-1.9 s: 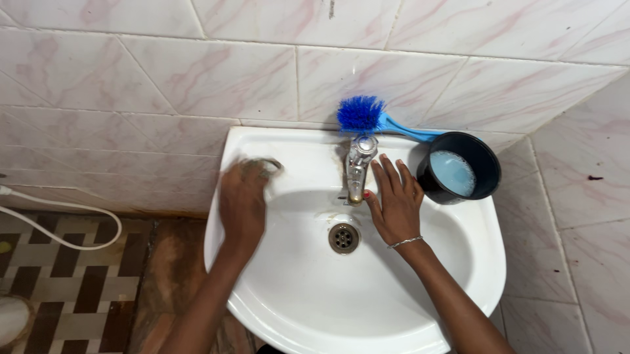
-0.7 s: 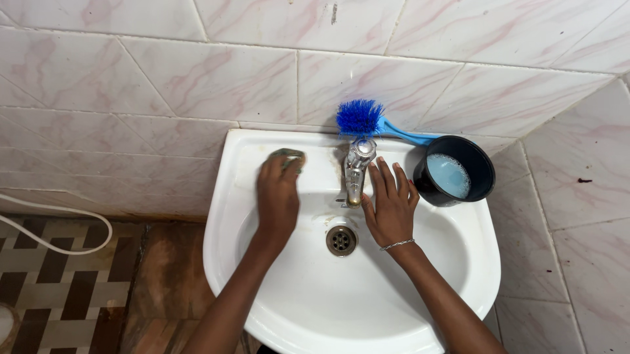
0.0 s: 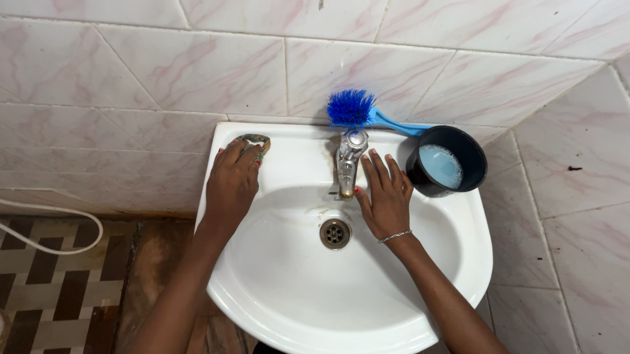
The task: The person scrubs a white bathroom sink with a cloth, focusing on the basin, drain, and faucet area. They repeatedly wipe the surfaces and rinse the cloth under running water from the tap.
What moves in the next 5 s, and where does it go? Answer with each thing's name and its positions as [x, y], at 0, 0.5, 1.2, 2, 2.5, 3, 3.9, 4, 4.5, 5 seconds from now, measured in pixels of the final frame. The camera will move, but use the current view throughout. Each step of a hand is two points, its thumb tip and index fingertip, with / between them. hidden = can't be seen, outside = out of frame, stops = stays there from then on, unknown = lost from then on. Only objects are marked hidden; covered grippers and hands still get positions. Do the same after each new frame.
green and tan scrubbing cloth: [253, 146] [252, 151] [327, 204] [335, 232] [334, 234] [334, 232] [323, 238] [322, 236] [339, 223] [335, 216]
left hand: [259, 162]/[260, 146] [258, 164]/[260, 152] [323, 220]/[335, 210] [338, 217]/[341, 213] [335, 212]/[339, 203] [331, 209]/[332, 205] [322, 204]/[314, 219] [311, 205]/[304, 220] [334, 232]/[331, 220] [328, 211]/[328, 201]
right hand: [356, 189]/[365, 158] [356, 190]/[365, 158] [360, 185]/[367, 158] [342, 148]/[363, 125] [364, 152]/[371, 129] [349, 158]/[366, 144] [337, 207]/[329, 212] [328, 201]/[324, 209] [343, 212]/[336, 211] [346, 222]/[341, 200]

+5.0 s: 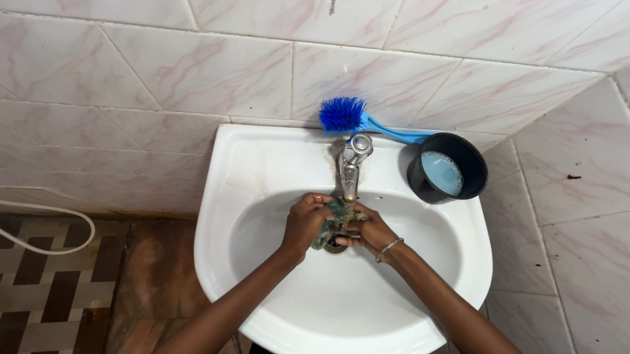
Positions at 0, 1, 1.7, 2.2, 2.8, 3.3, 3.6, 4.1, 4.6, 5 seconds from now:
green and tan scrubbing cloth: [336, 219] [336, 227] [348, 230] [342, 224] [338, 228] [345, 215] [341, 233] [355, 233] [386, 165] [388, 175]
left hand: [330, 214]/[329, 204] [324, 224]/[323, 214] [333, 200]/[341, 205] [297, 216]/[300, 212] [318, 212]/[331, 220] [339, 218]/[318, 208] [329, 218]/[310, 202] [325, 219]/[306, 196] [327, 213]/[321, 193] [320, 200]/[341, 198]
right hand: [347, 225]/[341, 203] [342, 213]/[332, 213] [361, 203]/[339, 212] [346, 200]/[338, 207] [356, 203]/[340, 206] [330, 211]/[324, 213] [340, 205]/[336, 209] [350, 252]/[359, 221] [373, 190]/[383, 168] [352, 207]/[341, 201]

